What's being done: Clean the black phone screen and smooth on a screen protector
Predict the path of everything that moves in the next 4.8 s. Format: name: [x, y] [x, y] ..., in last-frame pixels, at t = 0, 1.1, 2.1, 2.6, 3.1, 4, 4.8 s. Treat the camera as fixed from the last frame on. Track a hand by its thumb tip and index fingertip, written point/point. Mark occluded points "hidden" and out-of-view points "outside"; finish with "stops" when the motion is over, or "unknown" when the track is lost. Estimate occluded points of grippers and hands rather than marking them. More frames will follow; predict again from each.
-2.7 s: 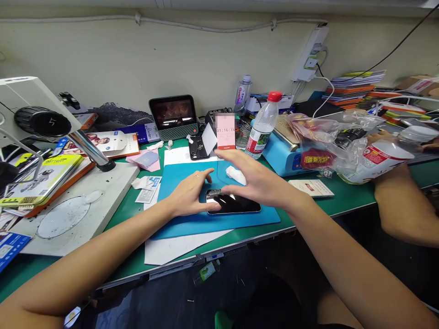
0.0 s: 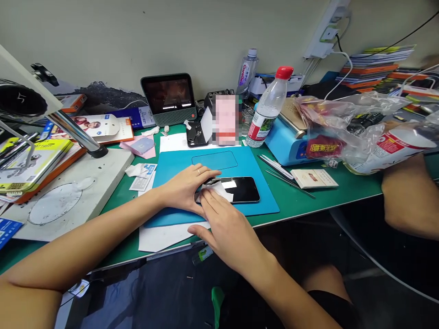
white cleaning wipe: [218, 191] [239, 180] [254, 186] [226, 181] [249, 195] [217, 186] [250, 178]
left hand: [214, 214]/[224, 175] [204, 188]/[220, 161] [217, 207]/[223, 177] [201, 200]/[221, 166] [208, 201]/[220, 163] [202, 213]/[218, 155] [211, 216]/[225, 165]
right hand: [186, 228]/[196, 194] [207, 208]/[221, 178] [241, 215]/[245, 186] [187, 209]/[205, 178] [232, 231]/[236, 197] [185, 221]/[197, 189] [240, 200]/[240, 180]

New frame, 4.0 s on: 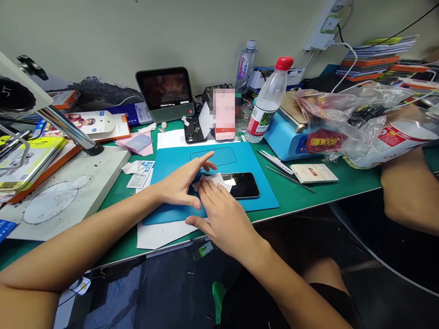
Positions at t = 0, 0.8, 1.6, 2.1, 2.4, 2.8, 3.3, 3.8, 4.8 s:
white cleaning wipe: [215, 182] [249, 173] [242, 191] [247, 174] [220, 178] [231, 194] [247, 176] [225, 193] [210, 194]
left hand: [199, 210]/[216, 151] [209, 212]/[223, 160] [210, 200]/[220, 164] [211, 198]/[220, 166] [206, 191]/[219, 163] [207, 190]/[220, 165] [205, 186]/[220, 165] [205, 185]/[219, 164] [205, 180]/[219, 163]
right hand: [183, 218]/[195, 186] [239, 195]/[238, 175] [226, 234]/[229, 195] [225, 204]/[234, 173] [186, 218]/[202, 176] [217, 235]/[219, 199] [222, 199]/[230, 173] [208, 233]/[211, 197] [190, 240]/[201, 198]

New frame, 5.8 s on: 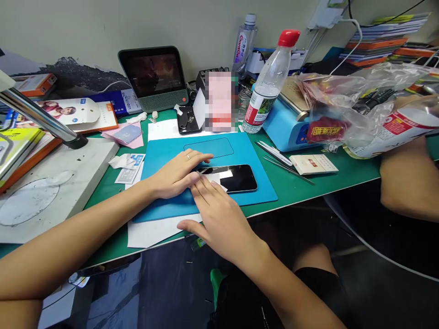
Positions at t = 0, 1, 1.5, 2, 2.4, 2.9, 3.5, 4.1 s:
white cleaning wipe: [213, 182] [216, 172] [242, 190] [216, 172] [210, 187] [245, 169] [211, 183] [243, 171]
left hand: [201, 177]/[215, 160] [199, 211]/[216, 154] [203, 209]/[218, 162] [196, 193]/[216, 156] [206, 210]/[218, 163] [209, 201]/[217, 161] [199, 180]/[214, 153] [202, 183]/[214, 159]
right hand: [174, 227]/[189, 182] [191, 202]/[199, 173] [232, 223]/[230, 190] [187, 196]/[199, 166] [197, 229]/[200, 191] [232, 191]/[235, 168] [186, 219]/[193, 185] [232, 197]/[238, 169]

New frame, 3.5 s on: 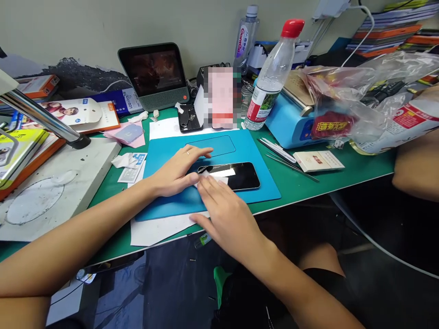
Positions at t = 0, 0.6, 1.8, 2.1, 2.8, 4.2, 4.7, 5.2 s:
white cleaning wipe: [214, 181] [247, 168] [233, 161] [206, 178] [246, 165] [222, 162] [212, 186] [245, 162]
left hand: [201, 177]/[217, 150] [205, 181]/[217, 156] [202, 170]/[216, 155] [201, 185]/[219, 161] [212, 200]/[222, 165] [194, 182]/[219, 152] [200, 179]/[218, 154] [204, 176]/[218, 152]
right hand: [189, 216]/[196, 183] [236, 195]/[241, 167] [214, 179]/[222, 161] [181, 210]/[189, 180] [241, 186]/[239, 165] [197, 191]/[215, 162] [200, 226]/[198, 192] [244, 186]/[239, 166]

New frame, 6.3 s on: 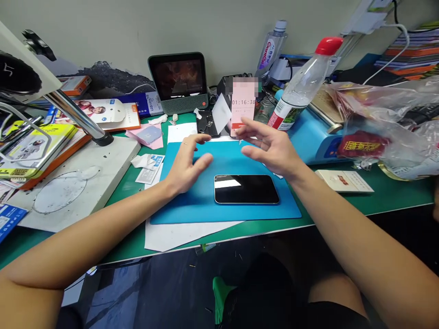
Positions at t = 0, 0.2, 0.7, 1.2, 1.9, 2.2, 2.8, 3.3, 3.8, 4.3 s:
clear glass screen protector: [250, 139] [245, 149] [242, 137] [261, 180] [251, 184] [248, 187] stops
left hand: [214, 153]/[212, 139] [233, 193]/[230, 154] [238, 198]/[233, 167] [232, 207]/[236, 174] [229, 205]/[231, 176] [231, 206]/[231, 177] stops
right hand: [239, 149]/[234, 118] [250, 159]/[238, 124] [242, 170]/[240, 131] [299, 195]/[289, 150] [273, 201]/[270, 167] [270, 200]/[267, 169] [268, 206]/[264, 174] stops

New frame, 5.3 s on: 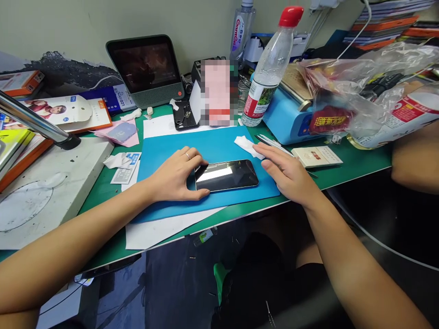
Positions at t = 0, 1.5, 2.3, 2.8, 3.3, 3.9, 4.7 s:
white cleaning wipe: [248, 146] [242, 167] [207, 172] [237, 169] [244, 175] [217, 168] [220, 179]
left hand: [211, 193]/[208, 167] [210, 192]/[209, 167] [211, 192]/[206, 172] [211, 192]/[211, 168] [212, 192]/[211, 167] [214, 191]/[215, 150] [212, 188]/[216, 149]
right hand: [262, 162]/[252, 146] [249, 171]/[245, 176] [208, 174]/[208, 184] [248, 173]/[237, 171] [226, 204]/[228, 177] [188, 190]/[197, 166] [192, 208]/[204, 179]

